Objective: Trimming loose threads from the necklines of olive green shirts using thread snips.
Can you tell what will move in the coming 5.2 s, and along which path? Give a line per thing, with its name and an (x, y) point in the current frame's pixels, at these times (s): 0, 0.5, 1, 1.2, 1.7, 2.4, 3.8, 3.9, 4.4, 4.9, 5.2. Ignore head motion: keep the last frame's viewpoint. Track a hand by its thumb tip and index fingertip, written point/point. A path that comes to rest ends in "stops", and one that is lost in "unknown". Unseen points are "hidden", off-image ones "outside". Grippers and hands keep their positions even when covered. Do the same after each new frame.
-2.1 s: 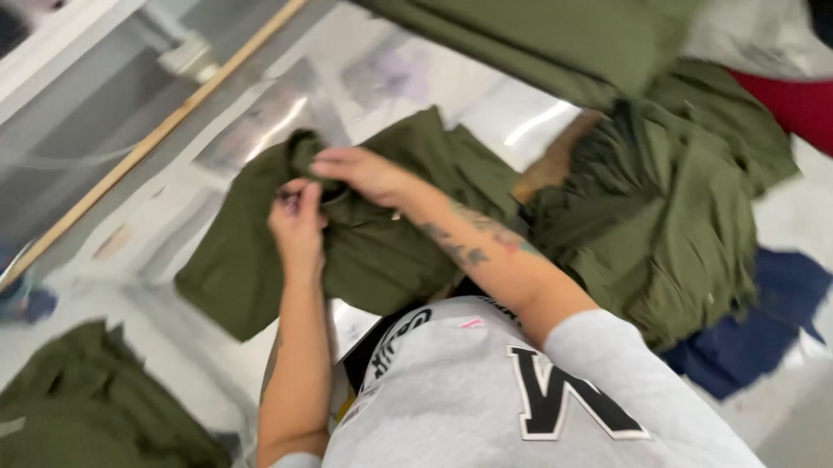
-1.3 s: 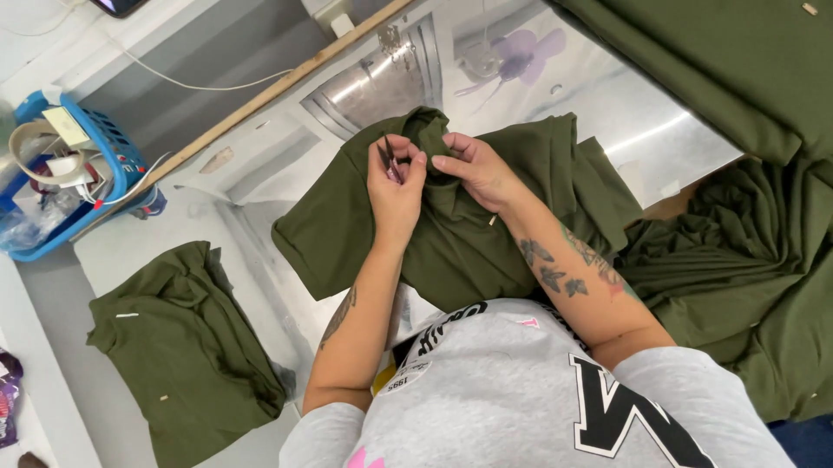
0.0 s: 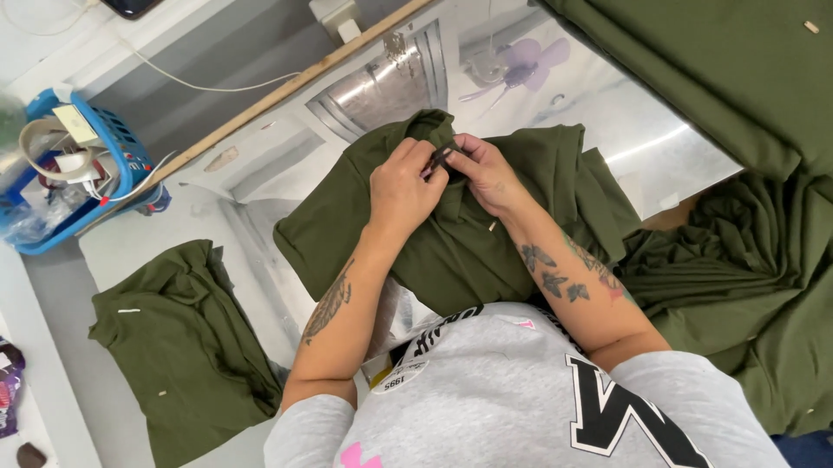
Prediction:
pink thread snips: (436, 160) (419, 161) (422, 162) (435, 160) (408, 143) (438, 156) (429, 151) (425, 157) (441, 162) (438, 162) (439, 154)
left hand: (432, 163)/(431, 168) (436, 156)/(439, 154) (436, 155)/(442, 151) (431, 160)/(437, 156) (437, 161)/(437, 159) (442, 166)/(440, 143) (436, 149)/(438, 130) (446, 160)/(427, 130) (433, 157)/(440, 152) stops
right hand: (442, 150)/(445, 151) (451, 143)/(444, 147) (452, 144)/(446, 148) (448, 147)/(451, 151) (449, 148)/(449, 152) (457, 142)/(447, 147) (458, 138)/(451, 145) (458, 141)/(451, 147) (452, 147)/(454, 151) stops

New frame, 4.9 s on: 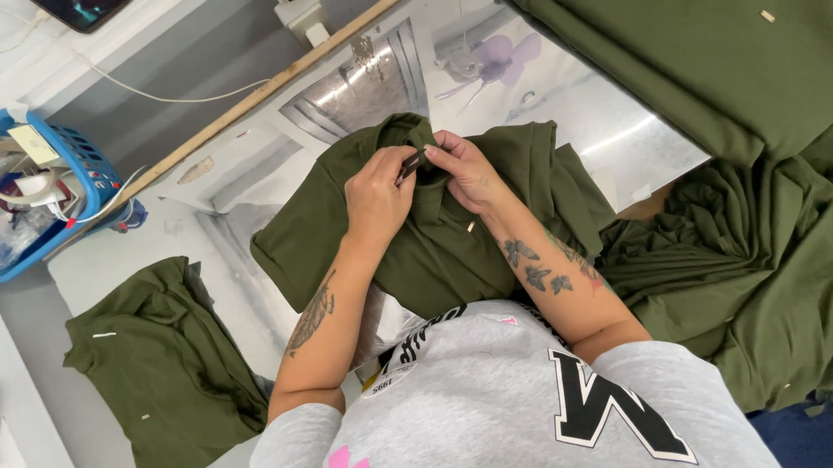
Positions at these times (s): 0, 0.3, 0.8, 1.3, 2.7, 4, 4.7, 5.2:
olive green shirt: (429, 224) (429, 225) (429, 224) (428, 224) (428, 223) (428, 225) (440, 168) (435, 168)
pink thread snips: (409, 166) (410, 158) (409, 163) (407, 156) (407, 156) (397, 164) (329, 194) (329, 194)
left hand: (402, 159)/(412, 154) (408, 158)/(410, 152) (404, 159)/(411, 153) (416, 165)/(408, 142) (415, 164)/(410, 142) (394, 166)/(392, 157) (53, 169)/(16, 158) unknown
right hand: (424, 146)/(427, 153) (422, 147)/(423, 152) (424, 148)/(426, 154) (427, 143)/(420, 147) (428, 146)/(421, 153) (422, 149)/(427, 146) (409, 73)/(420, 81) (407, 74)/(417, 80)

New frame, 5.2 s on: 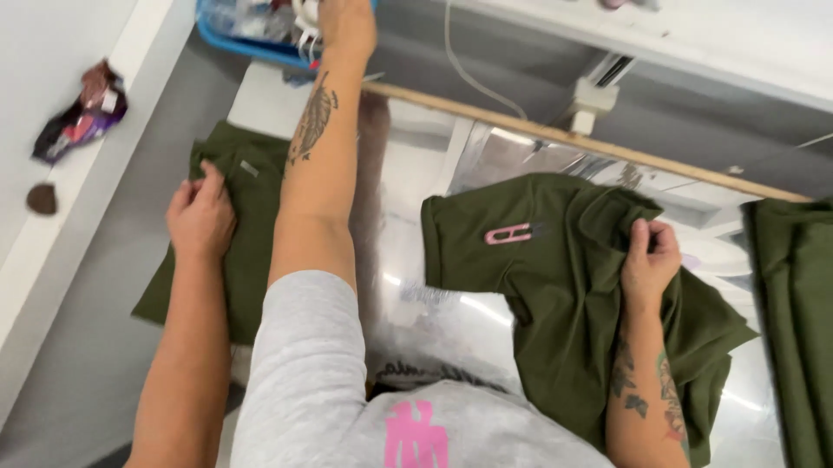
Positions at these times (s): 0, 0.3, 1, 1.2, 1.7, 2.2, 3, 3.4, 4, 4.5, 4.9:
olive green shirt: (586, 292) (586, 293) (578, 301) (564, 317) (571, 339) (566, 331) (569, 340) stops
pink thread snips: (515, 233) (515, 233) (515, 233) (515, 233) (515, 233) (515, 261) (585, 271) (595, 276) (600, 295) (588, 267) (612, 298)
right hand: (644, 222)/(642, 230) (648, 225)/(646, 235) (610, 237)/(618, 239) (591, 258)/(597, 265) (619, 282)/(616, 278) (605, 289)/(606, 282) (609, 288)/(615, 282) (617, 294)/(613, 288) stops

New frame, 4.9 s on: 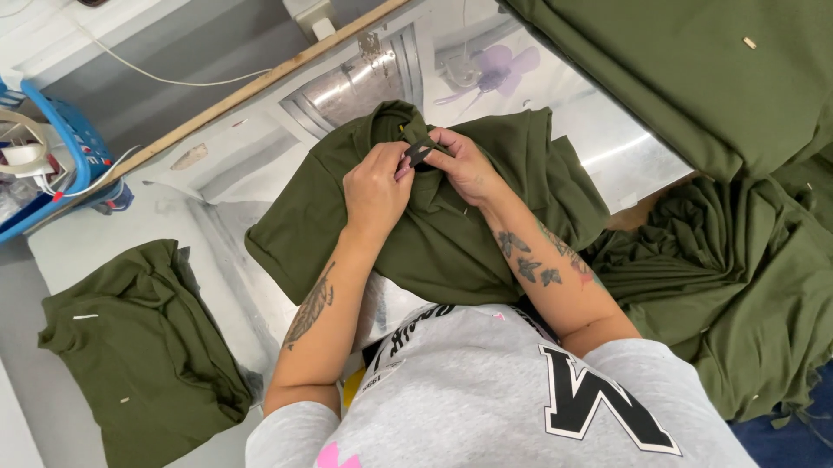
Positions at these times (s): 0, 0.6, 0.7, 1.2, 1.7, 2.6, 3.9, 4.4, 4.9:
pink thread snips: (413, 156) (400, 154) (408, 156) (411, 151) (410, 153) (415, 153) (401, 163) (378, 149) (408, 159)

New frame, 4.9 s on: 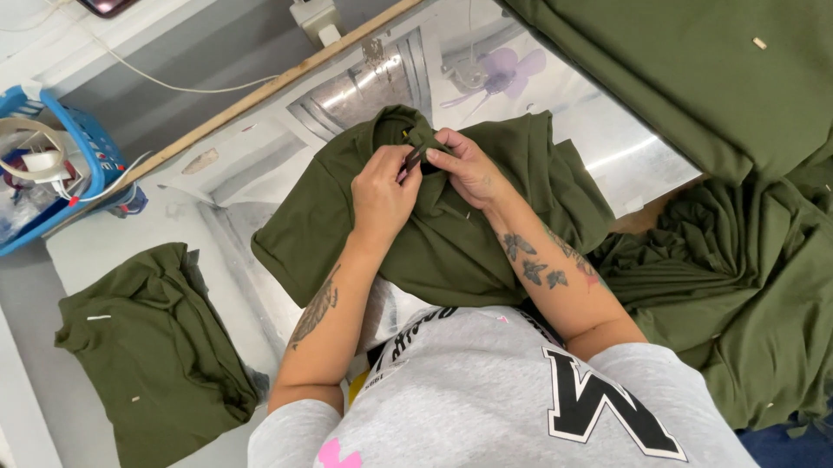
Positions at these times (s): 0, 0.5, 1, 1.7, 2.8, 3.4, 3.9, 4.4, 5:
pink thread snips: (409, 162) (386, 162) (421, 156) hidden hidden (390, 163) (405, 176) (398, 187) (423, 188)
left hand: (410, 158)/(413, 156) (404, 155)/(401, 144) (421, 164)/(423, 143) (373, 136)/(345, 114) (360, 151)/(350, 130) (413, 167)/(405, 155) (418, 166)/(426, 161) (416, 173)/(417, 170) (413, 180)/(416, 180)
right hand: (425, 150)/(430, 150) (427, 147)/(424, 147) (434, 144)/(419, 141) (418, 141)/(407, 134) (447, 138)/(434, 140) (433, 158)/(433, 165) (442, 160)/(426, 157) (440, 160)/(433, 164) (425, 169)/(428, 177)

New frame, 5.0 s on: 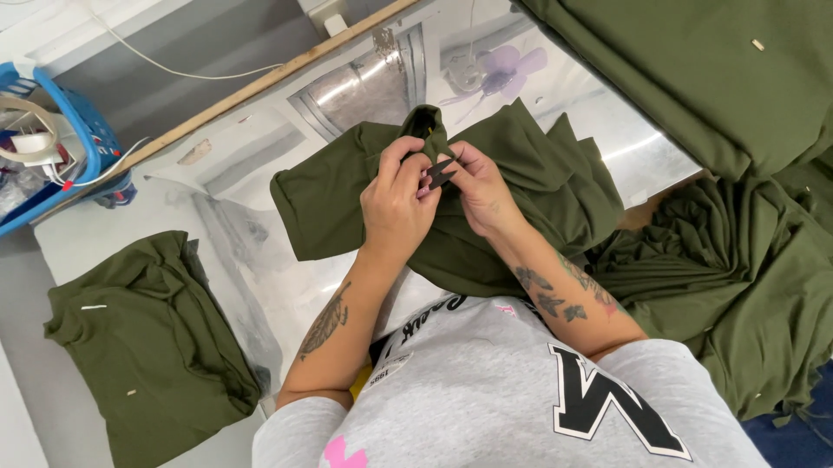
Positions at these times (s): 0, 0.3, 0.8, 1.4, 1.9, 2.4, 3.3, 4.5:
olive green shirt: (449, 214) (447, 212) (448, 211) (449, 213) (449, 212) (448, 212) (448, 211) (425, 178)
pink thread snips: (433, 175) (404, 168) (417, 178) (427, 172) (413, 165) (431, 167) (426, 170) (388, 167)
left hand: (423, 168)/(427, 167) (420, 173)/(422, 174) (425, 165)/(429, 162) (424, 170)/(425, 165) (433, 166)/(419, 132) (433, 176)/(436, 152) (430, 173)/(434, 152) (396, 161)/(397, 154)
right hand: (435, 158)/(437, 166) (441, 153)/(438, 158) (442, 155)/(442, 161) (433, 156)/(428, 161) (458, 140)/(448, 144) (457, 146)/(446, 154) (454, 147)/(441, 153) (399, 160)/(389, 153)

